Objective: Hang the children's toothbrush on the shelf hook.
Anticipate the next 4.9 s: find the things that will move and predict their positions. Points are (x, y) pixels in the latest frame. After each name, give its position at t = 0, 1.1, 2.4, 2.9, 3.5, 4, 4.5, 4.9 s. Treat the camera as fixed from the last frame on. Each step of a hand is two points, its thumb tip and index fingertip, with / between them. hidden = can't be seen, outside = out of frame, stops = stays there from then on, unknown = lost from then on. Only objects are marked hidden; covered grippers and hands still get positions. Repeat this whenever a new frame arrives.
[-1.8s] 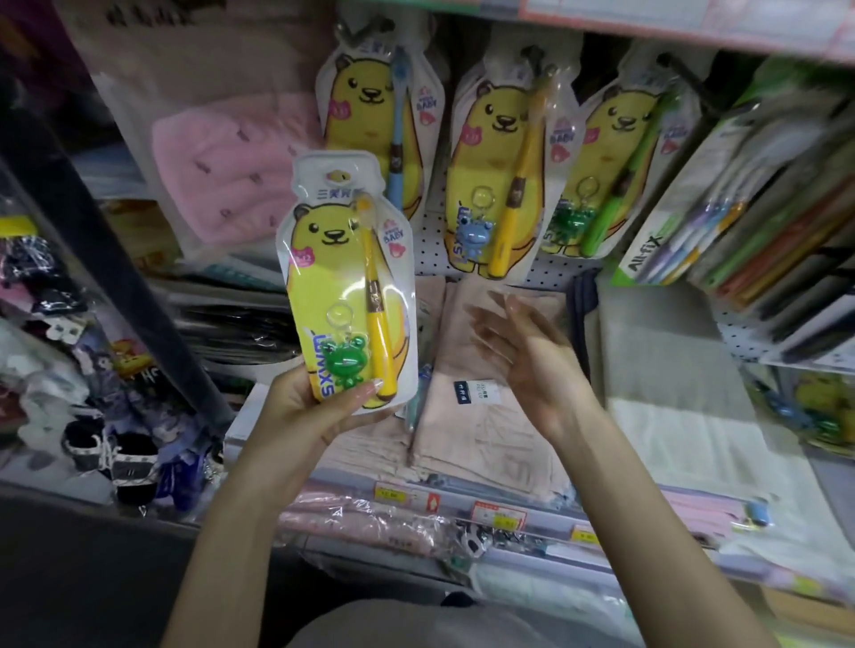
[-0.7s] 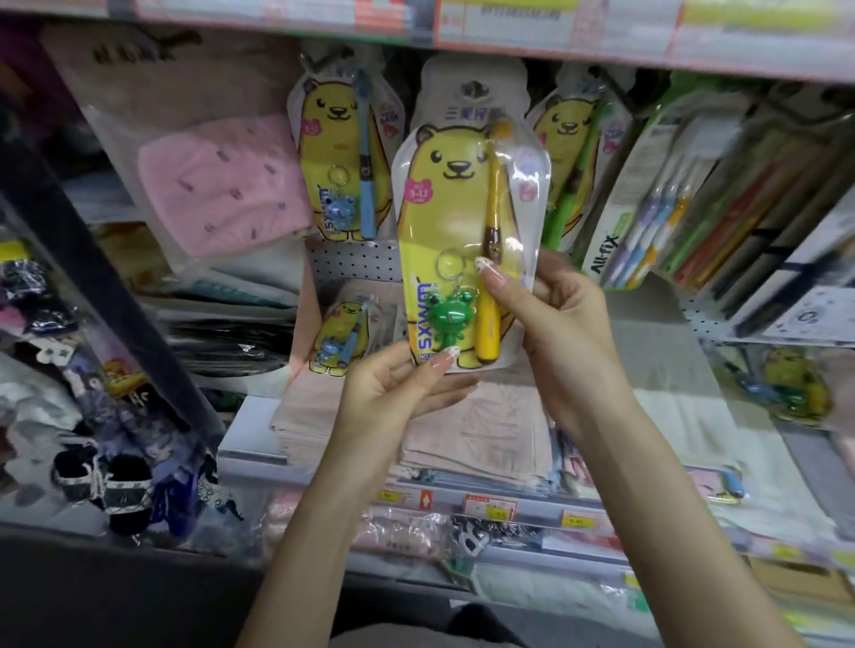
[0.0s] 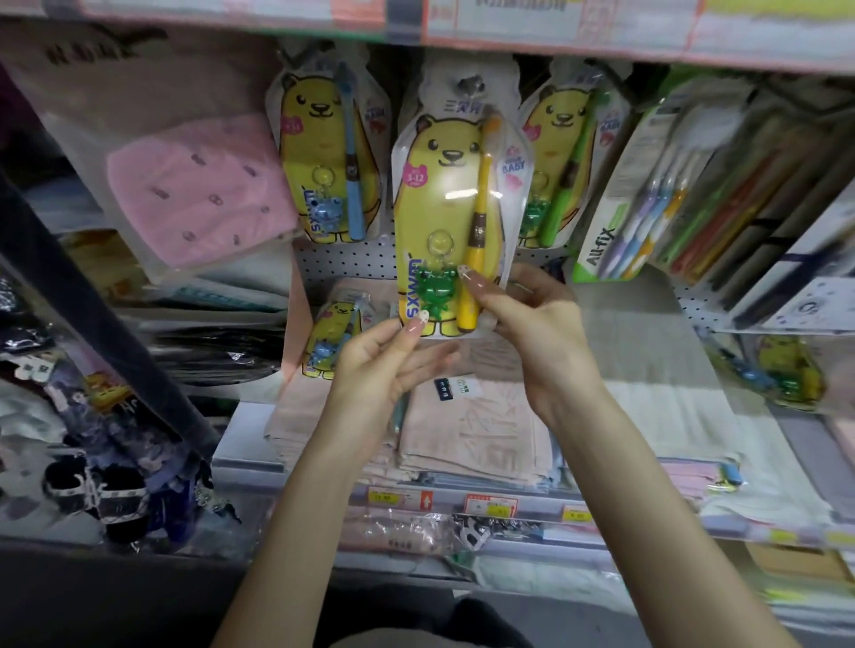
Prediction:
yellow children's toothbrush pack with green frog charm: (458, 203) (426, 203) stops
left hand: (422, 322)/(438, 316) (448, 341)/(455, 344) outside (806, 371)/(813, 366) (760, 375)/(760, 367) (754, 376)/(758, 377) (759, 395)/(749, 388) (771, 416)/(759, 406)
right hand: (466, 277)/(470, 268) (503, 335)/(501, 332) outside outside outside outside/(838, 392) (811, 390)/(825, 396) (826, 401)/(815, 400)

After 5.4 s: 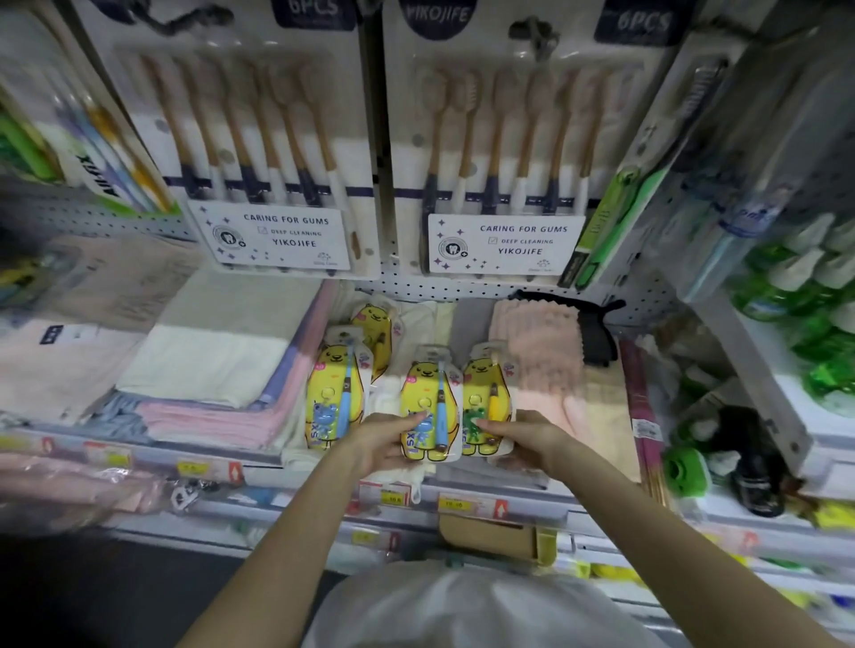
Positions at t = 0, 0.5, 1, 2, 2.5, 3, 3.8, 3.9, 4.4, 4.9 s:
blue children's toothbrush pack with blue charm: (432, 405) (421, 408) (288, 478) outside outside outside outside outside outside outside
yellow children's toothbrush pack with green frog charm: (489, 401) (490, 397) (386, 437) outside outside outside outside outside outside outside
left hand: (436, 418)/(426, 428) (440, 446)/(429, 429) (323, 547)/(318, 516) outside outside outside outside outside outside outside
right hand: (472, 425)/(487, 429) (491, 448)/(483, 433) (408, 512)/(394, 483) outside outside outside outside outside outside outside

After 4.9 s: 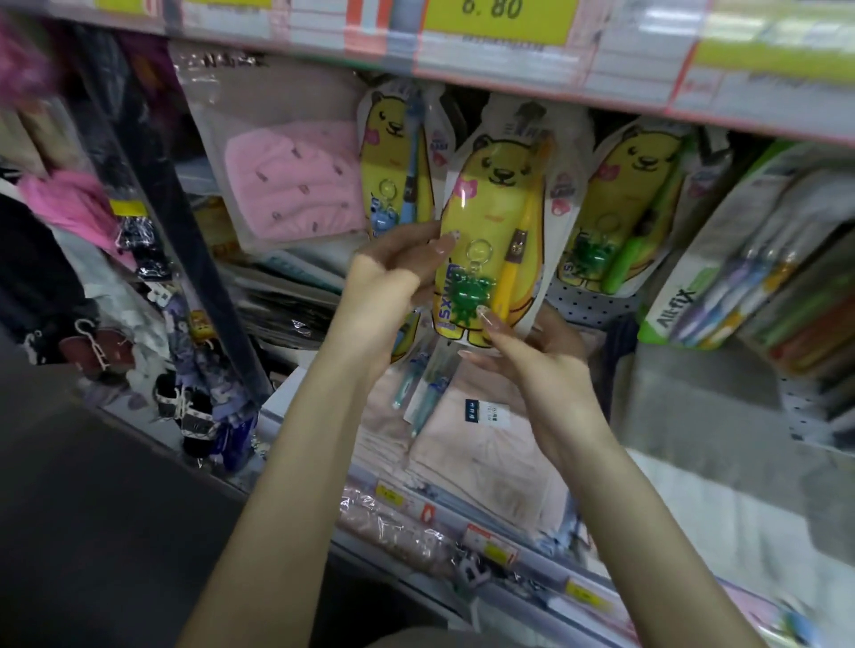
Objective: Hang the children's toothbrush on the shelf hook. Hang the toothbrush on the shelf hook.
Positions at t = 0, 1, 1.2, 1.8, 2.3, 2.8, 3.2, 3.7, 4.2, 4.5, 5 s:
teal toothbrush in clear case: (413, 374) (413, 374) (413, 374) (413, 374) (406, 373) (462, 444) (526, 488) (597, 535) (591, 532) (545, 515) (569, 511)
teal toothbrush in clear case: (434, 390) (434, 390) (434, 390) (434, 390) (434, 390) (434, 390) (434, 390) (441, 379) (416, 389) (410, 413) (519, 520)
pink toothbrush in white and green card pack: (426, 382) (426, 382) (426, 382) (426, 382) (426, 382) (426, 382) (426, 382) (438, 362) (411, 373) (402, 395) (522, 475)
left hand: (454, 241)/(447, 229) (390, 377)/(399, 374) (383, 385)/(390, 382) (416, 364)/(416, 375) (408, 379)/(409, 378) (447, 477)/(448, 461) (393, 382)/(398, 383) (447, 385)/(439, 393) (428, 390)/(421, 401) (406, 418)/(414, 423) (519, 530)/(530, 504)
right hand: (484, 316)/(489, 291) (502, 413)/(489, 413) (496, 436)/(482, 436) (523, 458)/(506, 449) (516, 454)/(499, 447) (466, 420)/(457, 414) (525, 463)/(518, 446) (600, 528)/(583, 494) (587, 523)/(576, 491) (542, 490)/(532, 476) (558, 478)/(541, 463)

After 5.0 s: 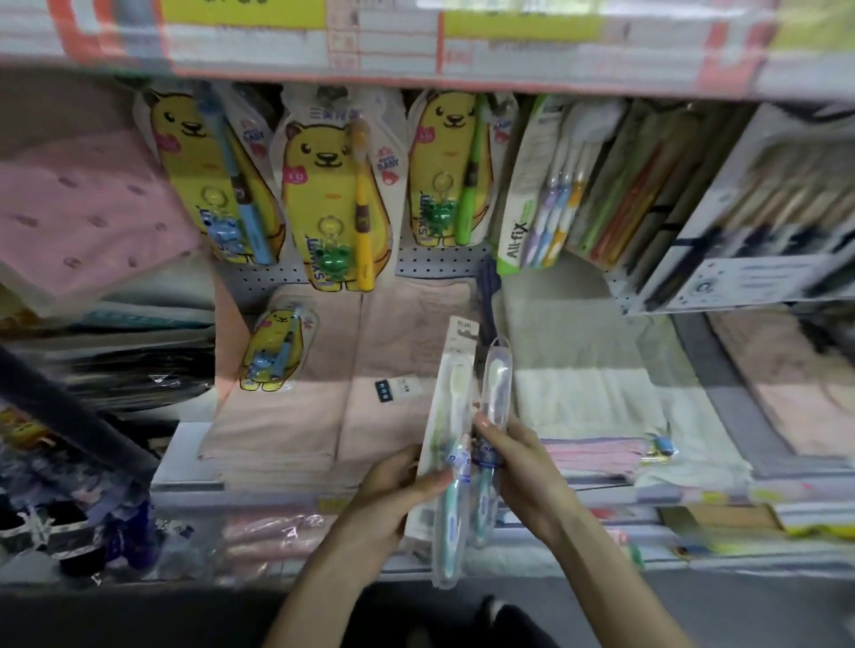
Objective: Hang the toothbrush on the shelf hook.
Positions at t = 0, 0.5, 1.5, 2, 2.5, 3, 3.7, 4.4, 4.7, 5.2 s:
teal toothbrush in clear case: (492, 441) (675, 448) outside outside outside outside outside outside stops
teal toothbrush in clear case: (456, 468) (631, 473) outside outside outside outside outside outside outside outside
pink toothbrush in white and green card pack: (444, 430) (604, 427) outside outside outside outside outside outside outside outside
left hand: (457, 477)/(460, 451) (630, 489)/(614, 455) outside outside outside outside outside outside outside outside
right hand: (475, 418)/(458, 411) (646, 420)/(616, 405) outside outside outside outside outside outside outside outside

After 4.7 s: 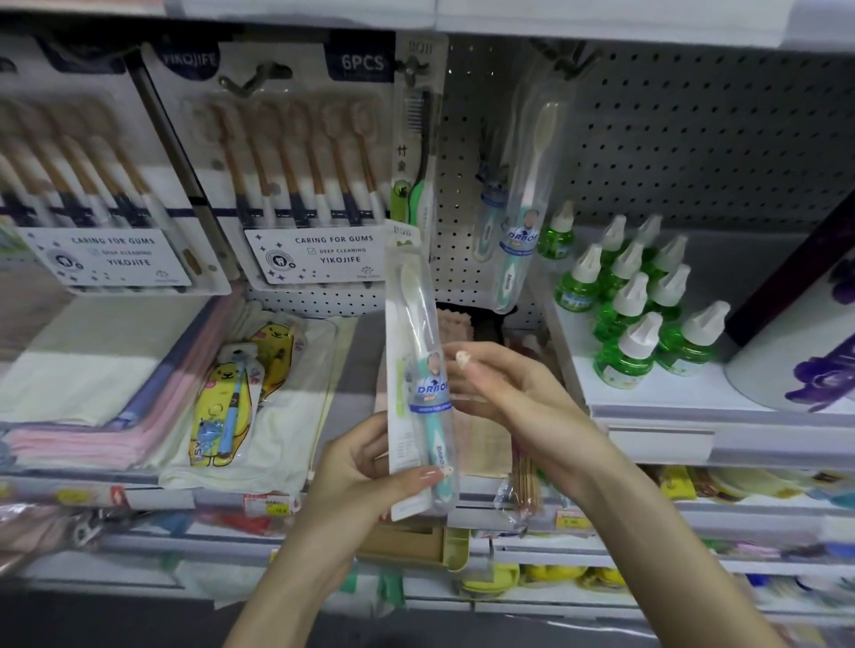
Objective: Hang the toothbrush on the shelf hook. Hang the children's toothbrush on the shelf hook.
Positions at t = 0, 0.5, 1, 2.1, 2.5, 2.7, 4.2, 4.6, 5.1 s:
teal toothbrush in clear case: (427, 378) (457, 360) (573, 251) (544, 235) (539, 229) (534, 224) (525, 232) stops
pink toothbrush in white and green card pack: (406, 370) (411, 369) (365, 360) (365, 380) (380, 383) (384, 379) (412, 235) (414, 234) (373, 243)
left hand: (450, 490)/(437, 422) (442, 460)/(438, 409) (355, 400)/(386, 394) (391, 450)/(376, 381) (394, 462)/(398, 392) (397, 478)/(400, 384) (418, 307)/(429, 293) (402, 295)/(407, 284) (192, 390)/(204, 388)
right hand: (455, 360)/(436, 354) (441, 379)/(427, 369) (545, 289)/(529, 292) (548, 275)/(495, 305) (534, 284)/(496, 299) (527, 281)/(495, 300) (393, 370)/(384, 354) (397, 344)/(394, 353) (366, 323)/(370, 329)

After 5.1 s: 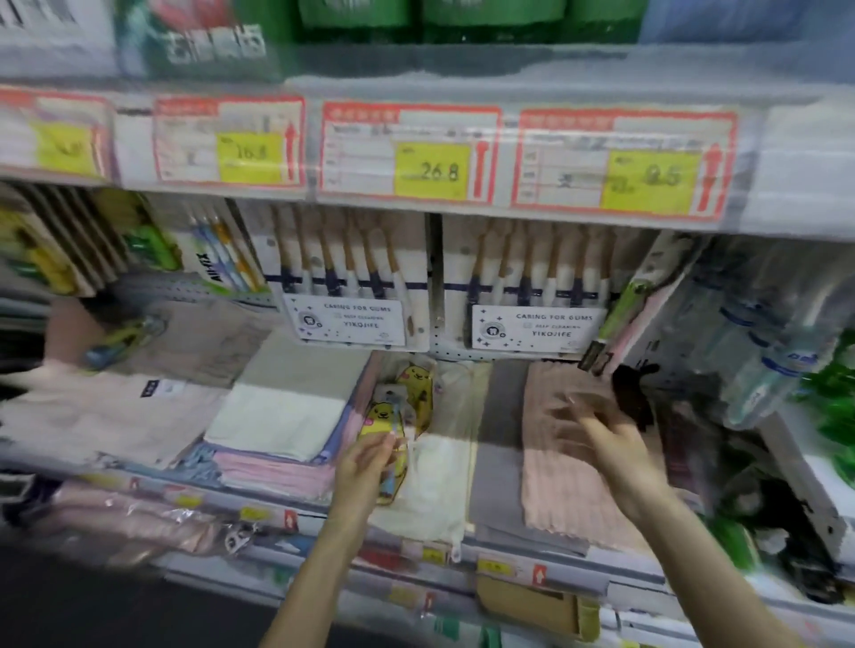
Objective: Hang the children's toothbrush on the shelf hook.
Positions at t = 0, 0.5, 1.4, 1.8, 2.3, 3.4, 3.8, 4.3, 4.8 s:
blue children's toothbrush pack with blue charm: (385, 444) (382, 444) (447, 465) (399, 482) (267, 434) (273, 447) (315, 463) (344, 471) (276, 494)
yellow children's toothbrush pack with blue charm: (415, 394) (415, 394) (415, 394) (415, 394) (415, 394) (439, 426) (491, 451) (527, 466) (361, 469)
green children's toothbrush pack with green frog charm: hidden hidden (377, 429) (377, 429) (377, 429) (391, 445) (436, 466) (455, 455) (455, 455)
left hand: (391, 440)/(398, 438) (346, 460)/(364, 457) (360, 486)/(371, 489) (371, 491)/(382, 487) (238, 440)/(251, 436) (244, 462)/(258, 453) (286, 482)/(298, 470) (319, 489)/(331, 478) (240, 511)/(260, 500)
right hand: (568, 396)/(558, 397) (415, 450)/(417, 462) (447, 474)/(442, 477) (403, 493)/(405, 499) (433, 427)/(429, 424) (431, 442)/(431, 444) (481, 463)/(486, 464) (523, 481)/(523, 476) (360, 490)/(347, 472)

